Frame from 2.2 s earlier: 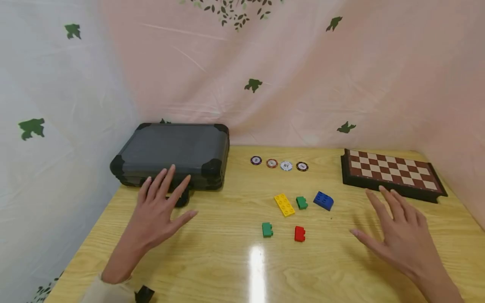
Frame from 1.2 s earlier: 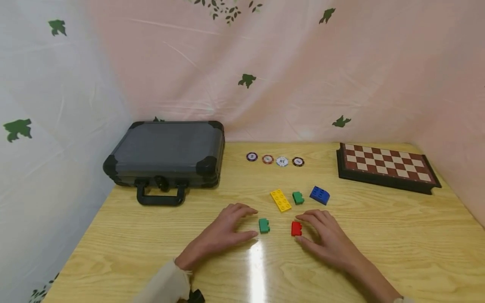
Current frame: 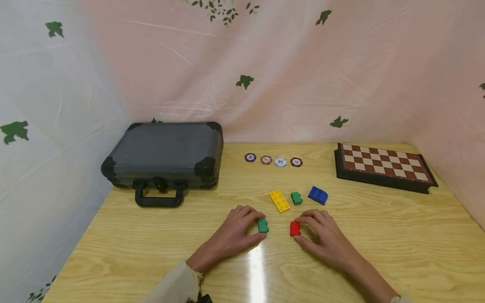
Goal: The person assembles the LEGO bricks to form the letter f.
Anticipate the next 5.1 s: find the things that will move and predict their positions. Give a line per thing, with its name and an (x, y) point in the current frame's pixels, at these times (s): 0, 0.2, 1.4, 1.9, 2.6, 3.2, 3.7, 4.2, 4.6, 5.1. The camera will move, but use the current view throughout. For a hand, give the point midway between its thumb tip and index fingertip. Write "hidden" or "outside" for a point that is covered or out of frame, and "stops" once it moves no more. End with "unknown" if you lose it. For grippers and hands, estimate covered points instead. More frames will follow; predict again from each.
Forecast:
red LEGO brick: (295, 228) (295, 228) (284, 228) (277, 227) (273, 225) (272, 224) stops
right hand: (296, 229) (296, 230) (284, 229) (277, 228) (273, 226) (270, 226) stops

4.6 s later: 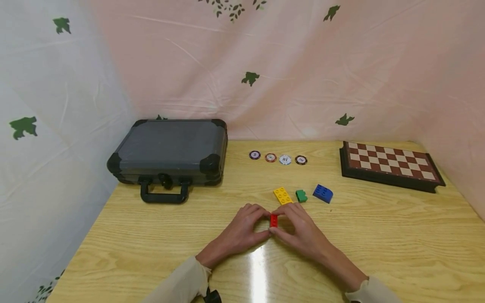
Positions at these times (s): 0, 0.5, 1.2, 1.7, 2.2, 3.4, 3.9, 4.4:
right hand: (272, 222) (272, 222) (272, 223) (271, 224) (271, 224) (289, 208) stops

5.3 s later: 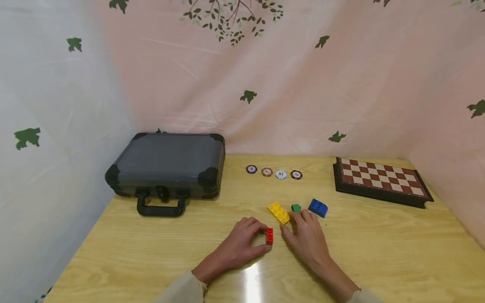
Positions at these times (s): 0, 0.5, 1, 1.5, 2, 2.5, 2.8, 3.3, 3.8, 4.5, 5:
yellow 2x4 LEGO brick: (279, 213) (279, 213) (278, 213) (279, 215) (278, 215) (278, 216) (278, 217) (277, 224) (275, 229) stops
right hand: (286, 220) (286, 219) (285, 219) (286, 220) (286, 219) (287, 220) (288, 221) (288, 228) (286, 233) stops

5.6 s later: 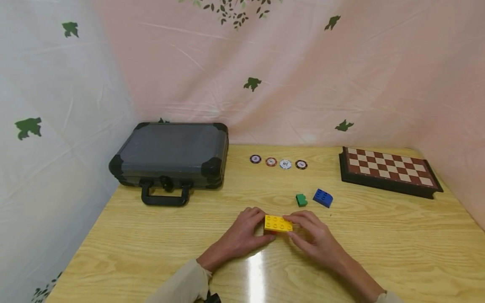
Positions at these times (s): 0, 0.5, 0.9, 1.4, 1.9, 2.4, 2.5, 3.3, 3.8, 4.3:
right hand: (287, 227) (287, 227) (286, 226) (285, 227) (285, 226) (284, 225) (285, 225) (309, 204) (304, 200) (302, 200)

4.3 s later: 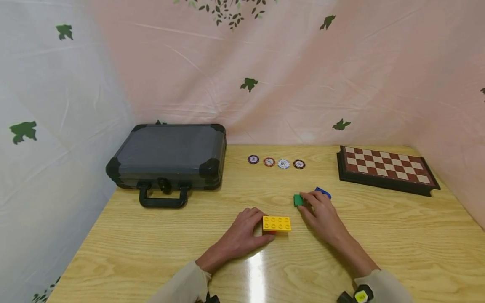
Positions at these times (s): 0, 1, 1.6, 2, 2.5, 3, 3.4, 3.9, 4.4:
small green 1x2 LEGO brick: (299, 200) (295, 203) (293, 204) (292, 205) (290, 206) (284, 210) (277, 216) (276, 219) (275, 221)
right hand: (300, 200) (298, 204) (296, 206) (295, 207) (293, 209) (286, 212) (278, 217) (275, 219) (274, 220)

